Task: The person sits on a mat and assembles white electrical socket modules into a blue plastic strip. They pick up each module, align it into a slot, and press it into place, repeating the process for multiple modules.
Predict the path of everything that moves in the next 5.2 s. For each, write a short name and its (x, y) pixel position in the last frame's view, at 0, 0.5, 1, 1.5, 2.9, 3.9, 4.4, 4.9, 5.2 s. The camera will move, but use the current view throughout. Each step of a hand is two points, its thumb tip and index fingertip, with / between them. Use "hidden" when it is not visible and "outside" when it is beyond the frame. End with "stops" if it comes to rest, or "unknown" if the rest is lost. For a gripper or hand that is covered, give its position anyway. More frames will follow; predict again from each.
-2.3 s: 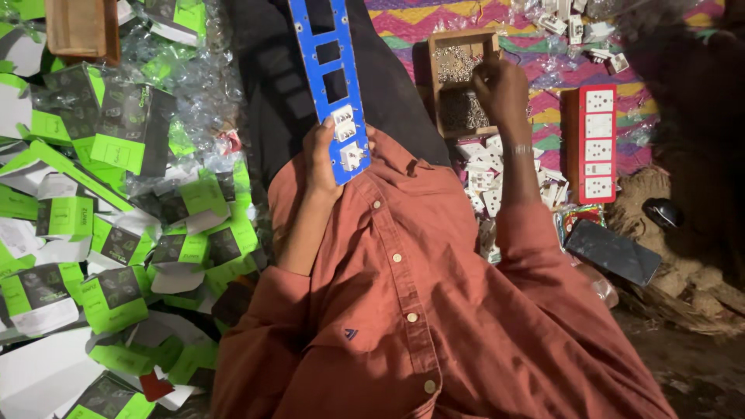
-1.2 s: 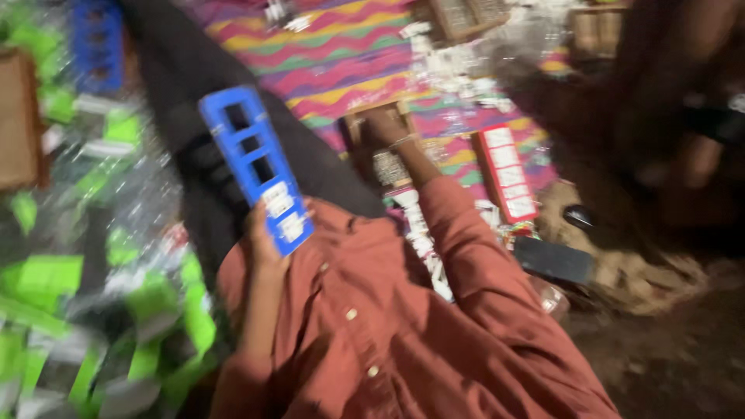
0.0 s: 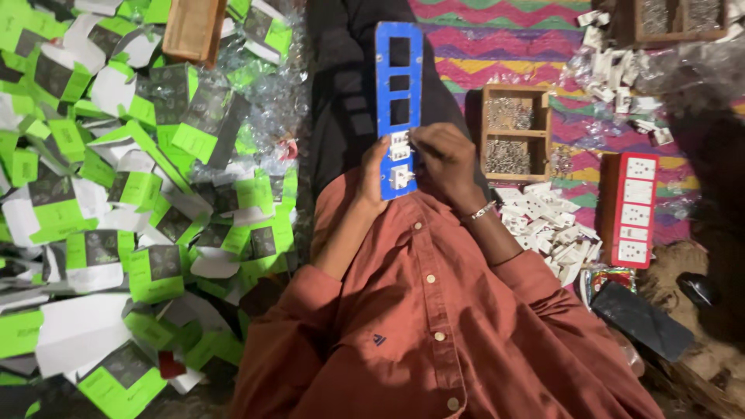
blue plastic socket strip: (399, 109) (379, 112) (376, 113) (376, 113) (377, 117) stops
left hand: (384, 136)/(403, 136) (368, 133)/(389, 125) (362, 135)/(384, 129) (363, 137)/(387, 131) (366, 142)/(386, 136) stops

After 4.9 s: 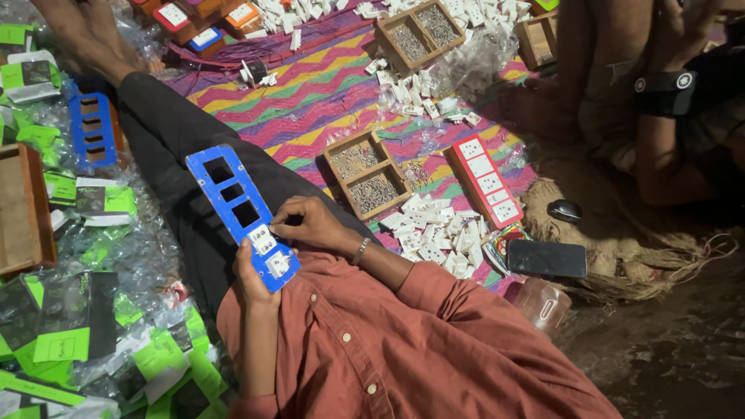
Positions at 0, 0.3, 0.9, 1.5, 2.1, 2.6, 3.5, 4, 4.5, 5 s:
right hand: (275, 231)/(275, 226) (277, 231)/(277, 226) (271, 230)/(274, 227) (268, 229)/(280, 230) (268, 227)/(279, 227) (272, 231)/(275, 226) (272, 230)/(271, 224) (290, 203)/(285, 203) (271, 233)/(272, 232) (275, 229)/(276, 230)

